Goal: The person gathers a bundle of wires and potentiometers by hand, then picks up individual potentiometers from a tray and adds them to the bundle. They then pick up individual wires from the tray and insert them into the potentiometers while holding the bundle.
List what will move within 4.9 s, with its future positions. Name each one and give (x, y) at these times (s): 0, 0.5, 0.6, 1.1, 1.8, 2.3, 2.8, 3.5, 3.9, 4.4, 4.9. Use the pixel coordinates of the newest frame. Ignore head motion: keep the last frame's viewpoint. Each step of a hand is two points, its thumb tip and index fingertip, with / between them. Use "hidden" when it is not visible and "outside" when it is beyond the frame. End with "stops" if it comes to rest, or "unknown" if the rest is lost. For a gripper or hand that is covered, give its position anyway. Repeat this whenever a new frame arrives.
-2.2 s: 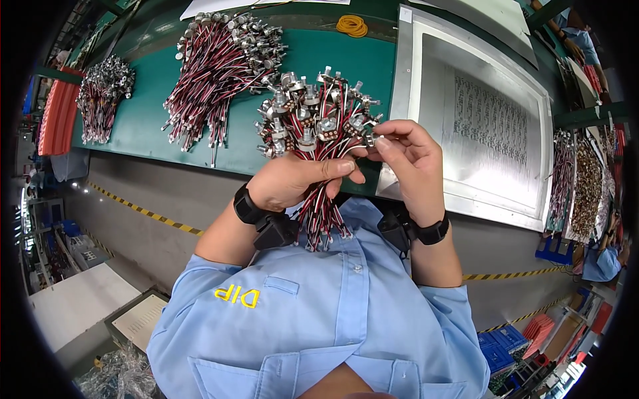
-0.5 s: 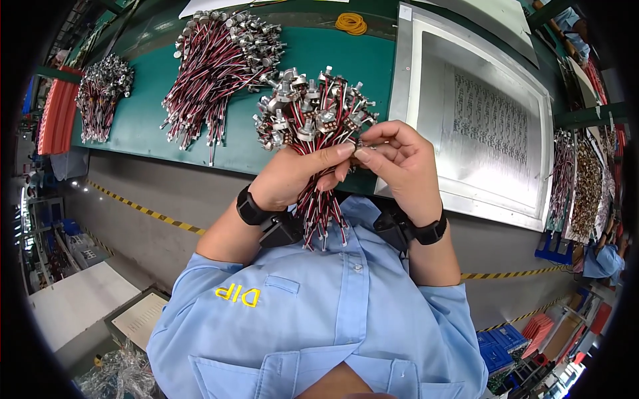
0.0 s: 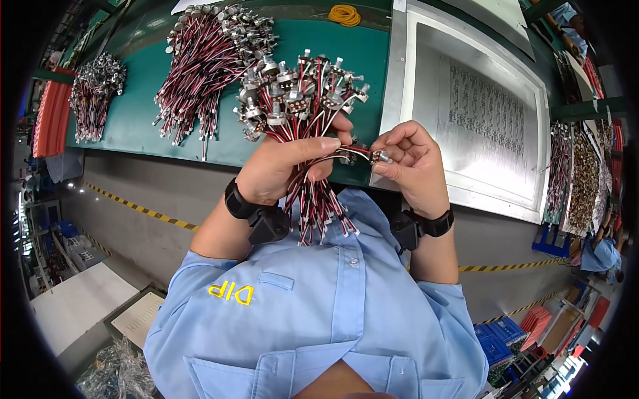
left hand: (334, 140)/(344, 126) (329, 137)/(346, 124) (329, 134)/(346, 126) (332, 133)/(335, 142) (337, 139)/(342, 135) (314, 138)/(325, 138) (300, 112)/(315, 119) (339, 141)/(344, 143) (337, 135)/(346, 124) (346, 160)/(362, 144) (339, 138)/(347, 133)
right hand: (375, 170)/(390, 141) (376, 177)/(387, 152) (374, 172)/(380, 148) (358, 144)/(364, 119) (375, 152)/(373, 132) (368, 116)/(369, 103) (371, 133)/(383, 117) (399, 146)/(390, 122) (402, 158)/(395, 140) (373, 105)/(371, 83) (394, 135)/(388, 116)

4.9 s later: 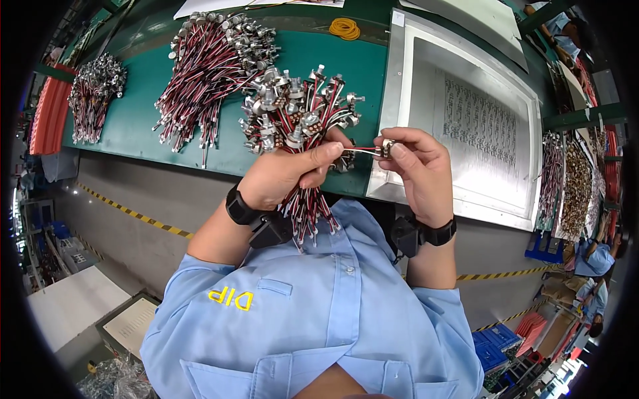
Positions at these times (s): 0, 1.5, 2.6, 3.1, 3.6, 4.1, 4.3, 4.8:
bundle of wired potentiometers: (301, 135) (303, 138) (302, 139) (300, 142) (288, 134) (128, 174) (104, 221) (120, 211)
small bunch of wired potentiometers: hidden hidden hidden hidden (336, 166) (233, 147) (165, 88) (196, 58)
left hand: (340, 150)/(347, 146) (340, 148)/(344, 153) (333, 139)/(339, 143) (322, 135)/(333, 145) (321, 145)/(329, 154) (132, 164)/(149, 153) (76, 224)/(84, 226) (117, 200)/(130, 199)
right hand: (392, 148)/(386, 131) (362, 168)/(354, 158) (378, 140)/(384, 133) (359, 160)/(361, 141) (338, 173)/(337, 148) (254, 129)/(250, 123) (186, 62)/(180, 61) (220, 29)/(206, 19)

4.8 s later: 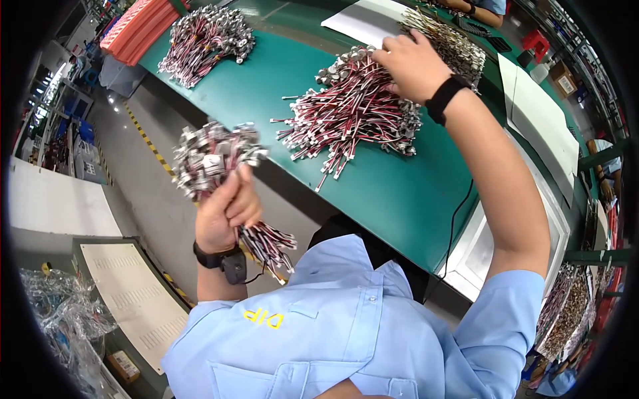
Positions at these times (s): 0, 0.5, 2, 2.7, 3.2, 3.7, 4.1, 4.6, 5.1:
bundle of wired potentiometers: (225, 185) (352, 201) (429, 226) (427, 222) (430, 223) (432, 221) (431, 221) (432, 221) (432, 226)
left hand: (229, 172)/(245, 180) (374, 222)/(384, 230) (439, 244)/(429, 252) (439, 240)/(434, 247) (445, 243)/(444, 247) (446, 236)/(446, 243) (446, 241)/(445, 243) (445, 242)/(445, 248) (445, 247)/(446, 252)
right hand: (390, 76)/(381, 56) (420, 120)/(417, 92) (465, 260)/(459, 253) (465, 261)/(459, 255) (459, 264)/(465, 253) (456, 261)/(464, 246) (451, 262)/(462, 248) (449, 266)/(456, 260) (458, 252)/(464, 239)

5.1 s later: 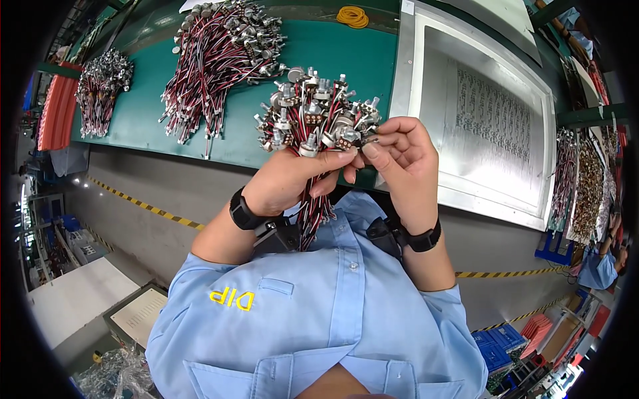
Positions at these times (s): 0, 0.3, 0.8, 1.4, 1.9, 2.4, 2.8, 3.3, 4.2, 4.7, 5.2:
bundle of wired potentiometers: (316, 135) (310, 131) (306, 128) (313, 134) (307, 130) (307, 130) (310, 130) (307, 129) (304, 131) stops
left hand: (347, 151)/(357, 157) (345, 145)/(351, 149) (341, 138)/(350, 139) (351, 155)/(358, 162) (346, 147)/(347, 150) (346, 144)/(347, 148) (343, 153)/(353, 157) (341, 145)/(353, 144) (346, 151)/(349, 149) (347, 156)/(345, 154) (347, 157)/(344, 151)
right hand: (371, 150)/(375, 130) (377, 160)/(376, 136) (373, 183)/(370, 165) (369, 133)/(376, 130) (379, 149)/(383, 141) (378, 163)/(386, 149) (389, 150)/(382, 139) (388, 147)/(389, 127) (359, 174)/(367, 155) (367, 168)/(363, 158) (364, 163)/(369, 156)

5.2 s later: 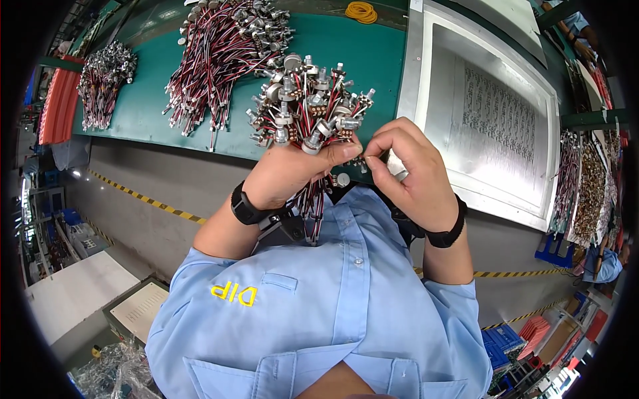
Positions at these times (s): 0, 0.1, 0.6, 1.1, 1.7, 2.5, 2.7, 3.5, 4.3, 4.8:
bundle of wired potentiometers: (310, 124) (309, 124) (304, 120) (307, 124) (301, 113) (309, 118) (311, 118) (316, 123) (317, 123) (311, 123)
left hand: (356, 151)/(353, 146) (354, 150)/(351, 146) (330, 120)/(348, 134) (326, 124)/(339, 160) (338, 117)/(344, 126) (361, 149)/(358, 149) (359, 158)/(355, 154) (364, 168)/(357, 161) (361, 161)/(355, 159) (346, 124)/(357, 132)
right hand: (373, 158)/(378, 151) (384, 144)/(392, 137) (364, 193)/(367, 178) (359, 134)/(362, 118) (370, 146)/(375, 124) (379, 156)/(377, 134) (383, 158)/(379, 143) (394, 142)/(393, 138) (382, 165)/(384, 157) (368, 182)/(369, 160)

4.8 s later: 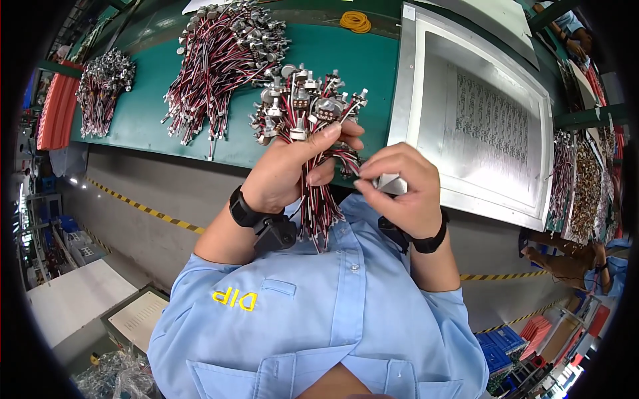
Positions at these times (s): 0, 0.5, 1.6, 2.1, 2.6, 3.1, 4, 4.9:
bundle of wired potentiometers: (308, 132) (306, 133) (300, 126) (298, 128) (305, 130) (307, 131) (294, 131) (294, 130)
left hand: (341, 132)/(352, 140) (342, 169)/(350, 165) (343, 143)/(351, 144) (339, 145)/(341, 149) (346, 172)/(345, 159) (349, 177)/(348, 162) (338, 147)/(340, 146) (336, 157)/(338, 151)
right hand: (363, 188)/(364, 166) (386, 136)/(379, 129) (383, 168)/(375, 152) (371, 150)/(368, 137) (374, 166)/(367, 162) (370, 177)/(370, 169) (354, 199)/(356, 178) (366, 151)/(374, 123)

